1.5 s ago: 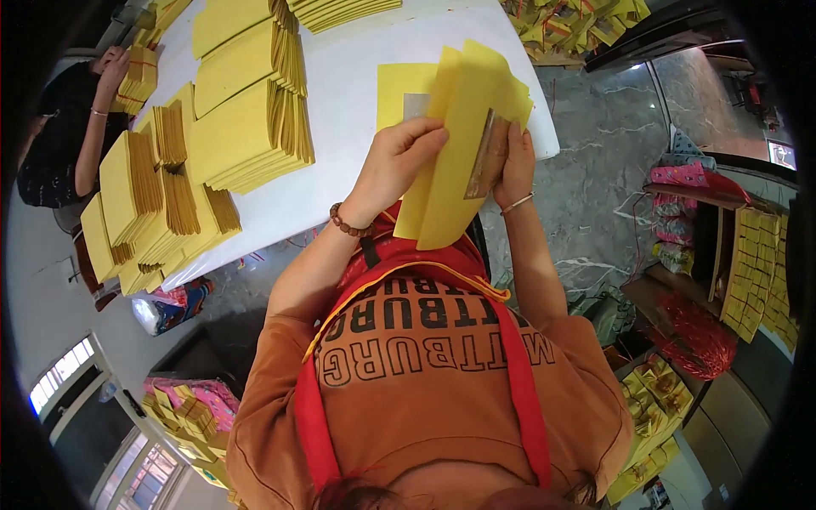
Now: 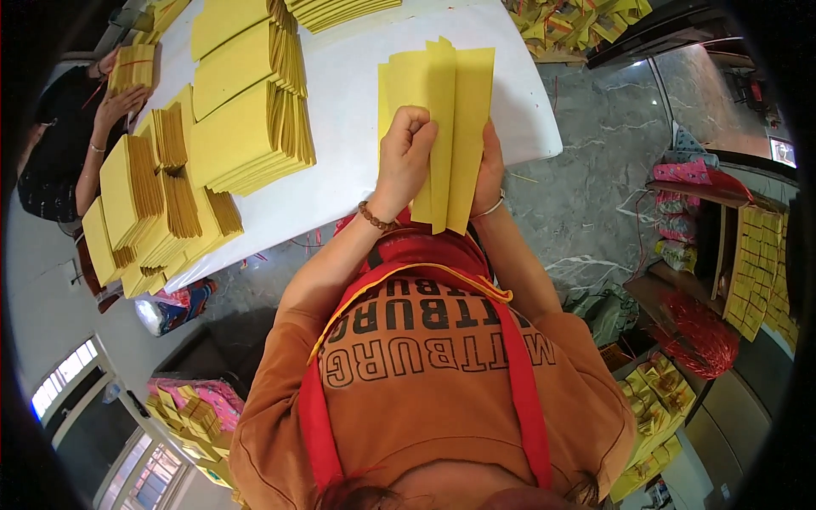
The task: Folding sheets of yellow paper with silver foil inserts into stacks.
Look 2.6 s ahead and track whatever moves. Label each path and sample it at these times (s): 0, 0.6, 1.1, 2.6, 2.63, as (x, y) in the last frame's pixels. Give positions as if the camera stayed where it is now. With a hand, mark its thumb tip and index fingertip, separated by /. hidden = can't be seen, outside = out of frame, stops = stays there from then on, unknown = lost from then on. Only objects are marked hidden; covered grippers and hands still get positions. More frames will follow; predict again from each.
left hand: (431, 124)/(432, 125) (465, 149)/(452, 118) (466, 156)/(451, 119) (452, 141)/(444, 136) (453, 142)/(444, 137)

